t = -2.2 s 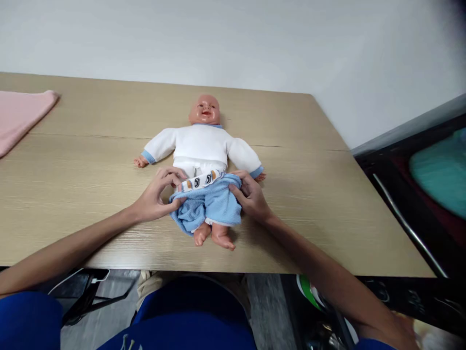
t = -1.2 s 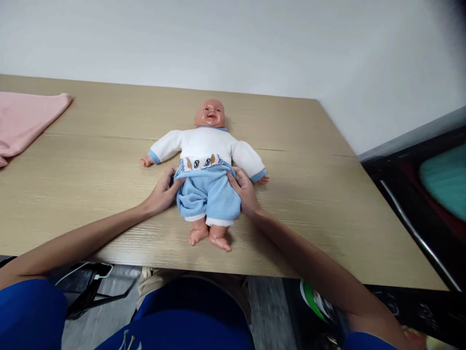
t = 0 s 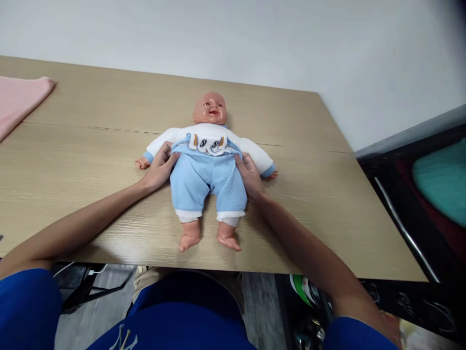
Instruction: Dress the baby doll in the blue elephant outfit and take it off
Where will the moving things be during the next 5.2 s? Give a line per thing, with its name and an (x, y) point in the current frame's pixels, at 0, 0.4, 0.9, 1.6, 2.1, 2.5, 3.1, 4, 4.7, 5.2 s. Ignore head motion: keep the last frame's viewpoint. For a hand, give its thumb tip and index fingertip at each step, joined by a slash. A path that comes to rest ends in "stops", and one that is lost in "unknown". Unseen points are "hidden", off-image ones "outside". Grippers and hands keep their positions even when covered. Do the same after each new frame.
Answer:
blue elephant overalls: (209, 176) (205, 179) (206, 176) (202, 178) (201, 179) (200, 181) (197, 180) (200, 177) stops
left hand: (182, 151)/(177, 155) (180, 164)/(177, 162) (175, 146)/(179, 147) (173, 141)/(171, 148) (170, 147)/(170, 147) (170, 152)/(170, 152) (159, 160)/(160, 149) (159, 136)/(160, 141) unknown
right hand: (235, 155)/(233, 157) (231, 171)/(232, 170) (238, 160)/(236, 165) (222, 151)/(223, 151) (209, 132)/(206, 130) (161, 146)/(158, 144) (178, 136)/(163, 123) (188, 133)/(198, 136) (199, 133)/(201, 135) (208, 130)/(206, 129)

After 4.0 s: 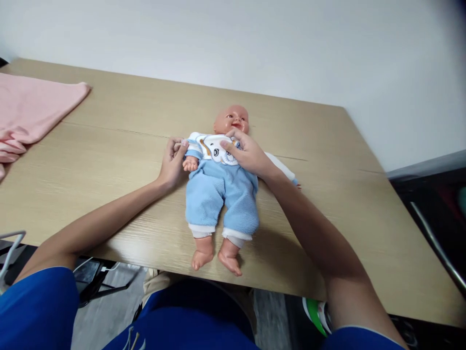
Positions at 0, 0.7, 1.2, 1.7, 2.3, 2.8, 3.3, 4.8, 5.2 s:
right hand: (218, 141)/(223, 145) (228, 142)/(226, 144) (236, 139)/(231, 137) (238, 139)/(231, 138) (250, 150)/(254, 150) (280, 185)/(296, 170) (261, 160)/(279, 139) unknown

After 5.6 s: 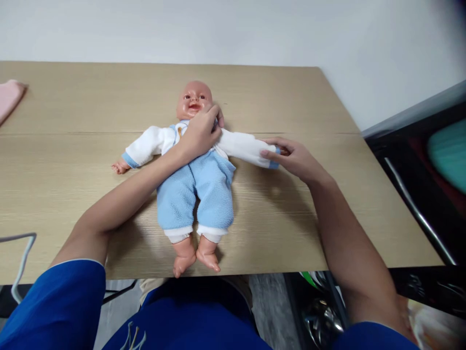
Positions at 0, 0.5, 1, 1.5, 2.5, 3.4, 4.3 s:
blue elephant overalls: (195, 180) (195, 180) (200, 175) (204, 176) (199, 181) (200, 178) (200, 175)
left hand: (216, 128)/(224, 124) (212, 129)/(205, 126) (166, 157)/(162, 160) (169, 155)/(162, 156) (185, 261)/(173, 233) (218, 249)/(217, 227) (230, 155)/(234, 129)
right hand: (259, 153)/(256, 146) (237, 163)/(235, 156) (232, 150)/(232, 153) (235, 161)/(235, 153) (191, 253)/(189, 228) (215, 246)/(229, 228) (250, 161)/(256, 135)

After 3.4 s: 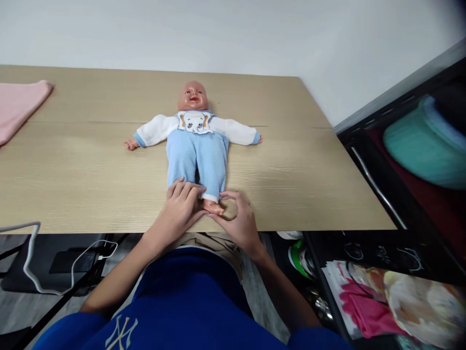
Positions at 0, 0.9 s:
left hand: (210, 210)/(209, 192) (222, 142)/(226, 120)
right hand: (208, 211)/(219, 195) (239, 147)/(245, 127)

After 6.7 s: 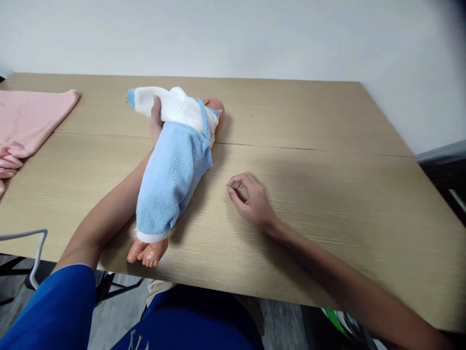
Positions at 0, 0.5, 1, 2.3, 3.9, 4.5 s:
baby doll in white top: hidden (190, 153) (205, 162) (219, 175) outside outside
blue elephant overalls: hidden (184, 175) (200, 189) (215, 190) (224, 348) (228, 347)
right hand: (229, 188)/(227, 187) (230, 186)/(228, 184) (241, 172)/(240, 175) (254, 162)/(253, 154) outside outside

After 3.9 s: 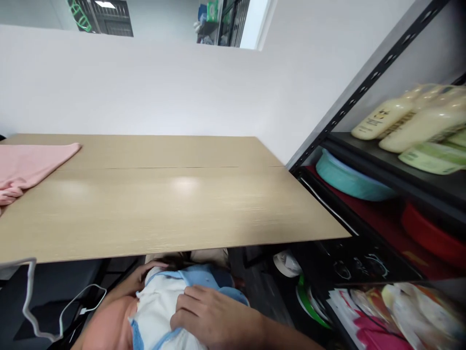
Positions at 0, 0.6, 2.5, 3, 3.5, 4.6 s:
baby doll in white top: (169, 313) (176, 315) (175, 300) stops
blue elephant overalls: (204, 297) (206, 292) (211, 298) (213, 295) (216, 293) (239, 286)
left hand: (159, 284)/(168, 267) outside/(188, 307) (162, 266)/(151, 280) (160, 291)/(162, 282) (156, 286)/(155, 276) (160, 282)/(161, 281)
right hand: (181, 344)/(171, 328) (178, 333)/(183, 326) (165, 280)/(171, 272) unknown

